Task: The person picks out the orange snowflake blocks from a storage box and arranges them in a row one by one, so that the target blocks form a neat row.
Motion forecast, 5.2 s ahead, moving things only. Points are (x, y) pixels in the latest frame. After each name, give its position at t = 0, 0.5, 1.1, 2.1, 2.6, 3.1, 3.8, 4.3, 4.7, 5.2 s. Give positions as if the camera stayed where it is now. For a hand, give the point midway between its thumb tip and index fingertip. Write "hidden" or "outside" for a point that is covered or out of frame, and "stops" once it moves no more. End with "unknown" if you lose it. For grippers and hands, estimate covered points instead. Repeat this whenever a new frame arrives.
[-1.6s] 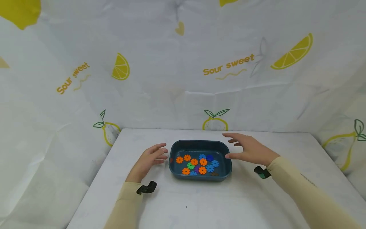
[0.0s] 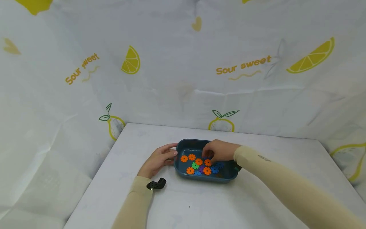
orange snowflake block: (208, 163) (208, 163) (207, 162) (209, 154) (233, 150) (254, 158) (252, 163) stops
right hand: (210, 162) (211, 164) (210, 165) (212, 156) (238, 152) (258, 161) (258, 166) stops

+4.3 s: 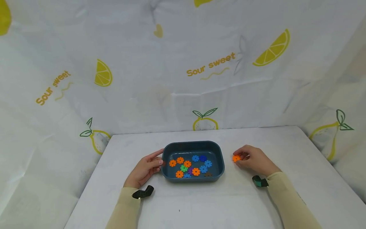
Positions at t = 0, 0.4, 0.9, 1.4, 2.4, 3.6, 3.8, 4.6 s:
orange snowflake block: (196, 172) (196, 172) (196, 172) (196, 172) (196, 172) (196, 172) (196, 172) (193, 159)
right hand: (240, 160) (240, 160) (240, 159) (240, 159) (209, 150) (196, 173) (196, 173) (196, 162)

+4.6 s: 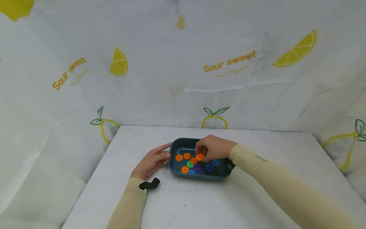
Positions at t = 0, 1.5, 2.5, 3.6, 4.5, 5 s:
orange snowflake block: (200, 156) (251, 156) (254, 160) stops
right hand: (204, 160) (257, 159) (259, 162) stops

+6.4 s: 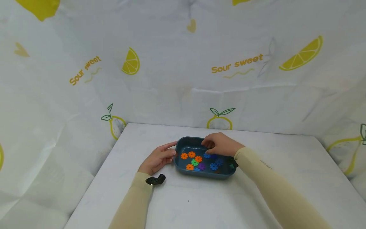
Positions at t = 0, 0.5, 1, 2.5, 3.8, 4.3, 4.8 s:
orange snowflake block: (198, 159) (198, 159) (197, 159) (210, 147) (261, 155) (269, 160) (267, 161)
right hand: (208, 150) (200, 158) (200, 161) (213, 150) (265, 157) (272, 162) (271, 163)

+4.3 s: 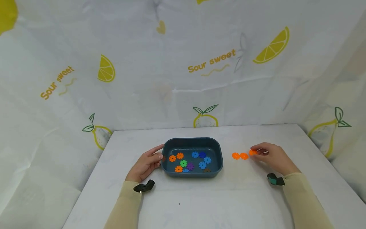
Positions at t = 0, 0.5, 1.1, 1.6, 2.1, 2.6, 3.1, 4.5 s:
right hand: (256, 154) (256, 156) (255, 156) (255, 156) (255, 156) (250, 150) (214, 140) (180, 157)

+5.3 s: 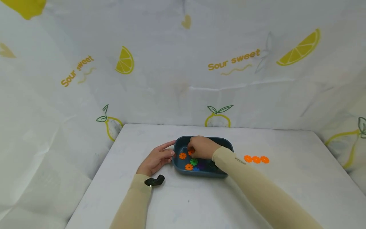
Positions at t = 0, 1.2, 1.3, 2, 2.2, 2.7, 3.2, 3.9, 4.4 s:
orange snowflake block: (190, 153) (226, 146) (231, 146) (268, 153) (272, 154) (274, 157) stops
right hand: (194, 155) (230, 148) (235, 148) (271, 155) (275, 157) (278, 159) stops

